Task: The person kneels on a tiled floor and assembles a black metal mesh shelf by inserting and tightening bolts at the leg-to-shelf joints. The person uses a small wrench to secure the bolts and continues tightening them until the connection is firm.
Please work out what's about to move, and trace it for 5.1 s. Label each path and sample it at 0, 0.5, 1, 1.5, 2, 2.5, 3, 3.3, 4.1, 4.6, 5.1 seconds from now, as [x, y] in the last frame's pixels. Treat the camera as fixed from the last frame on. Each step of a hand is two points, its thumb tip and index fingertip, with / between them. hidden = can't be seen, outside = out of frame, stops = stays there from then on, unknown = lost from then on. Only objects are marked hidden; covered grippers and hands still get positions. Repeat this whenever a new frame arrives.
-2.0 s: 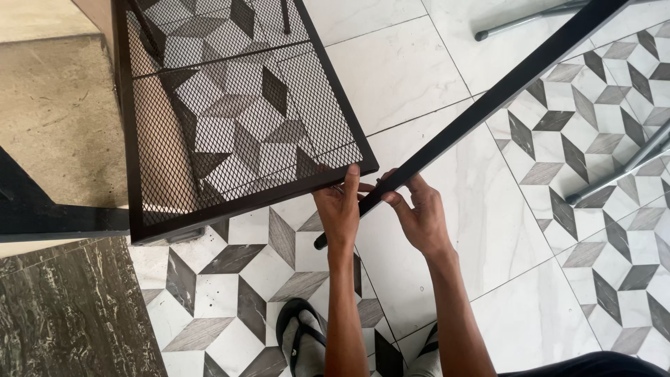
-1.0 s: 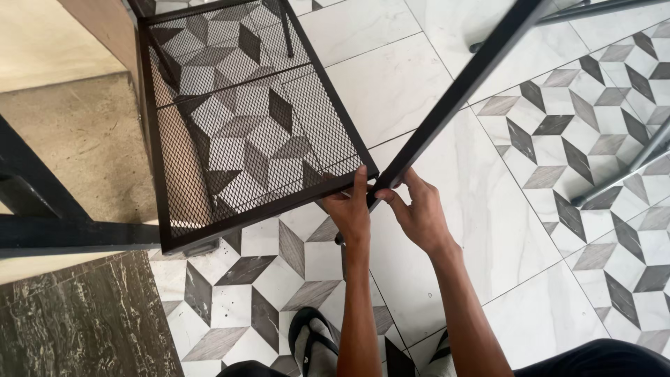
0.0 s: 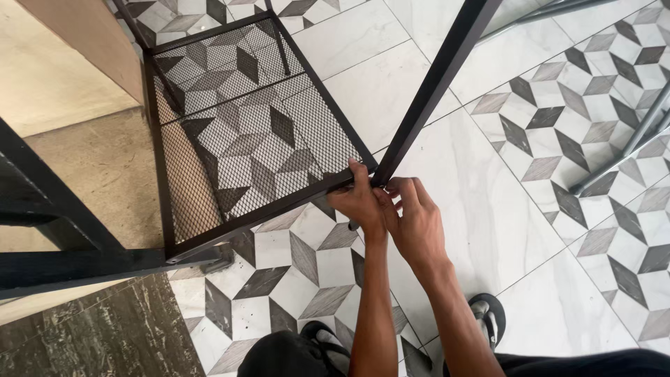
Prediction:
black metal mesh shelf: [239, 109] [247, 107] [248, 109] [245, 111] [239, 108] [245, 107] [252, 115] [252, 111] [247, 109] [242, 107] [242, 119]
long black metal leg: [427, 98] [416, 94] [396, 86] [425, 87] [413, 86] [405, 98] [386, 113] [403, 112] [411, 113] [398, 94] [387, 108]
left hand: [355, 160]/[367, 174] [358, 159]/[370, 172] [360, 160]/[367, 171] [361, 164]/[365, 171] [355, 155]/[363, 166] [360, 152]/[368, 158] [361, 155]/[371, 168] [355, 156]/[369, 176] [350, 164]/[364, 179] [346, 169]/[357, 179] [345, 177]/[354, 182]
right hand: [378, 192]/[392, 187] [387, 182]/[392, 190] [384, 180]/[387, 163] [388, 184]/[392, 169] [388, 181]/[395, 175] [384, 176]/[394, 185] [382, 180]/[390, 166] [387, 181]/[391, 169] [381, 182]/[386, 173] [378, 184]/[377, 175] [371, 192]/[372, 181]

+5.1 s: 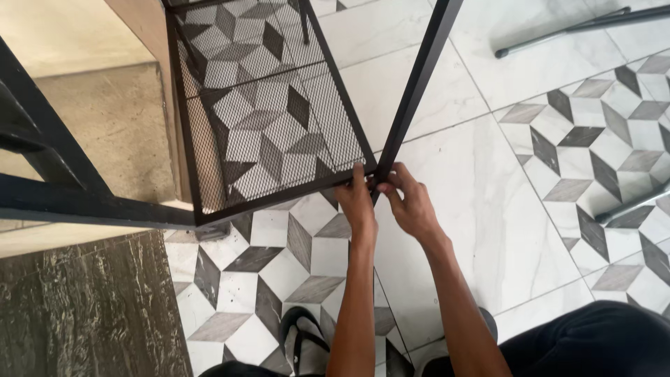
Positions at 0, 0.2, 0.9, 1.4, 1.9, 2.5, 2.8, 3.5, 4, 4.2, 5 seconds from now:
black metal mesh shelf: [258, 90] [267, 89] [266, 102] [265, 106] [259, 96] [256, 94] [257, 88] [268, 87] [270, 91] [271, 94] [272, 96]
long black metal leg: [412, 94] [409, 97] [378, 113] [371, 120] [377, 113] [415, 112] [418, 103] [460, 90] [467, 97] [461, 101] [445, 111]
left hand: [358, 164]/[367, 170] [363, 167]/[365, 166] [357, 172]/[361, 178] [361, 176]/[363, 184] [352, 173]/[349, 172] [354, 167]/[357, 171] [359, 165]/[358, 166] [372, 162]/[371, 164] [371, 161]/[373, 172] [369, 163]/[375, 174] [367, 164]/[370, 177]
right hand: [383, 183]/[385, 171] [386, 183]/[386, 170] [373, 194]/[377, 180] [370, 197]/[375, 182] [369, 199]/[367, 182] [378, 189]/[382, 183] [376, 186]/[383, 183] [388, 185]/[392, 182] [385, 186]/[391, 182] [386, 189]/[390, 185] [379, 188]/[382, 192]

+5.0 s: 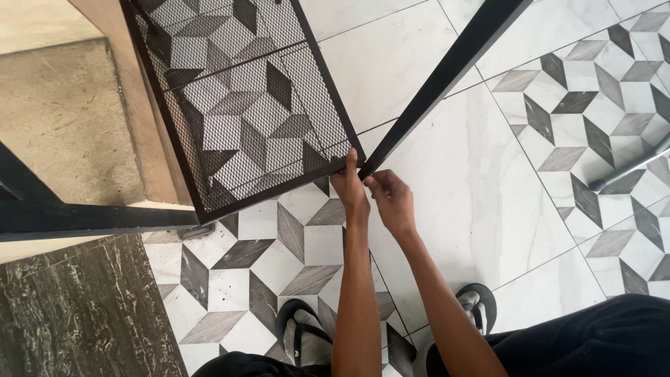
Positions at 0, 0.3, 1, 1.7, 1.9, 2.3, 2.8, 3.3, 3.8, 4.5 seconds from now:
long black metal leg: [435, 88] [434, 89] [434, 85] [428, 93] [429, 93] [426, 97] [433, 102] [431, 105] [425, 109] [433, 95]
small silver hex wrench: hidden hidden [372, 191] [364, 194] [372, 186] [374, 183] [372, 175] [372, 179] [370, 179] [375, 176]
right hand: [367, 177]/[370, 180] [368, 186]/[365, 182] [382, 191]/[382, 192] [372, 203]/[373, 202] [383, 197]/[378, 189] [381, 185]/[379, 184] [373, 181]/[378, 180] [371, 183]/[375, 185] [371, 183]/[375, 186] [383, 174]/[377, 178]

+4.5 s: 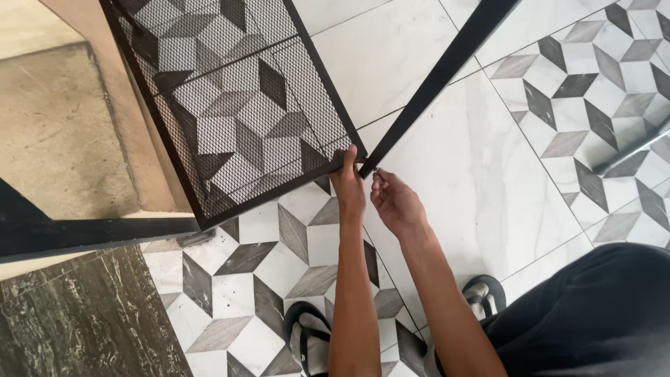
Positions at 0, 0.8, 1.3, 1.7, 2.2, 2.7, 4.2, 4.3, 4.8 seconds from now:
black metal mesh shelf: [228, 75] [232, 77] [238, 79] [244, 84] [250, 81] [244, 85] [244, 66] [243, 66] [230, 38]
long black metal leg: [431, 86] [412, 88] [392, 99] [382, 99] [382, 105] [372, 104] [339, 84] [337, 82] [372, 43]
small silver hex wrench: [377, 173] [369, 176] [371, 176] [389, 171] [386, 183] [386, 180] [384, 147] [384, 144] [401, 138]
left hand: [351, 148]/[353, 160] [356, 146]/[357, 161] [357, 144]/[354, 155] [360, 147]/[352, 152] [362, 145]/[352, 156] [357, 149]/[351, 160] [341, 144]/[347, 151] [339, 143]/[348, 149] [357, 116]/[361, 136]
right hand: [384, 170]/[378, 174] [380, 172]/[376, 173] [372, 183]/[372, 174] [386, 178]/[386, 179] [389, 191]/[393, 197] [389, 191]/[395, 193] [369, 171]/[379, 153] [368, 170]/[385, 160] [382, 162]/[393, 138]

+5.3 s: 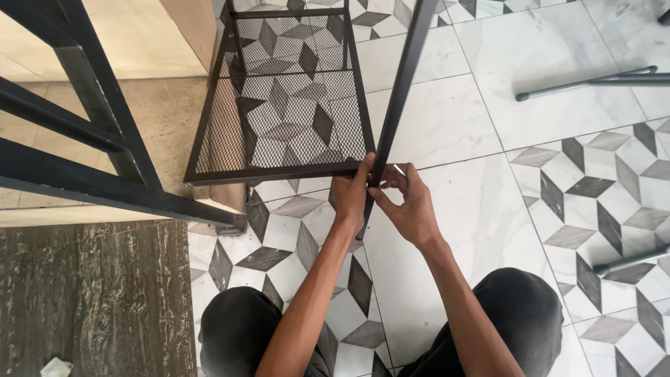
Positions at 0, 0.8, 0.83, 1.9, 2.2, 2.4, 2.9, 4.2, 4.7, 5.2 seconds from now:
long black metal leg: [399, 96] [417, 91] [417, 91] [442, 84] [443, 79] [438, 81] [445, 81] [421, 85] stops
small silver hex wrench: [400, 171] [408, 176] [408, 177] [407, 171] [406, 172] [407, 173] [410, 173] [392, 183] [387, 188] [381, 183]
small metal bolt: [370, 188] [372, 184] [371, 184] [371, 178] [368, 178] [370, 177] [374, 176] [378, 173] [377, 177] [376, 179]
left hand: [370, 156]/[374, 173] [348, 151]/[361, 164] [348, 151]/[360, 164] [357, 154]/[370, 172] [365, 155]/[370, 175] [366, 155]/[371, 174] [372, 168]/[372, 166] [379, 161]/[371, 169] stops
right hand: [370, 191]/[383, 173] [376, 184]/[380, 178] [375, 184]/[381, 180] [372, 182]/[379, 175] [370, 182]/[382, 175] [371, 180]/[386, 176] [375, 175]/[402, 183] [393, 187]/[402, 195] [385, 189]/[395, 200] [377, 186]/[386, 196]

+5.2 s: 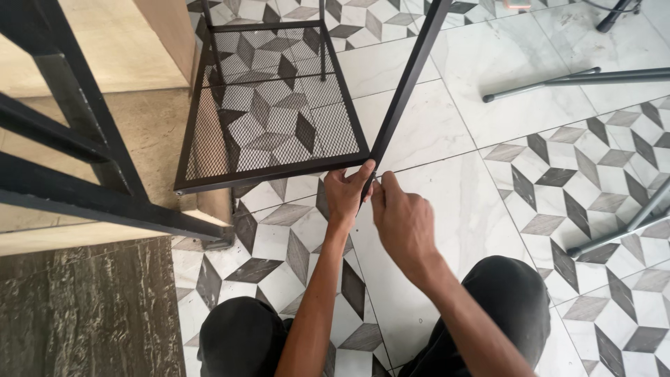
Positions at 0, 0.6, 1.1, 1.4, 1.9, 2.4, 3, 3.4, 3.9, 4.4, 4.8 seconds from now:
long black metal leg: [404, 89] [399, 94] [397, 101] [397, 101] [396, 96] [396, 96] [395, 93] [400, 90] [403, 89] [404, 91] [402, 95]
right hand: [375, 183]/[384, 192] [384, 178]/[379, 187] [384, 191]/[387, 192] [389, 188]/[394, 193] [385, 191]/[393, 197] [384, 190]/[396, 199] [395, 188]/[383, 205] [382, 193]/[386, 204] [391, 192]/[371, 196] [376, 204]/[380, 199] [385, 187]/[388, 201]

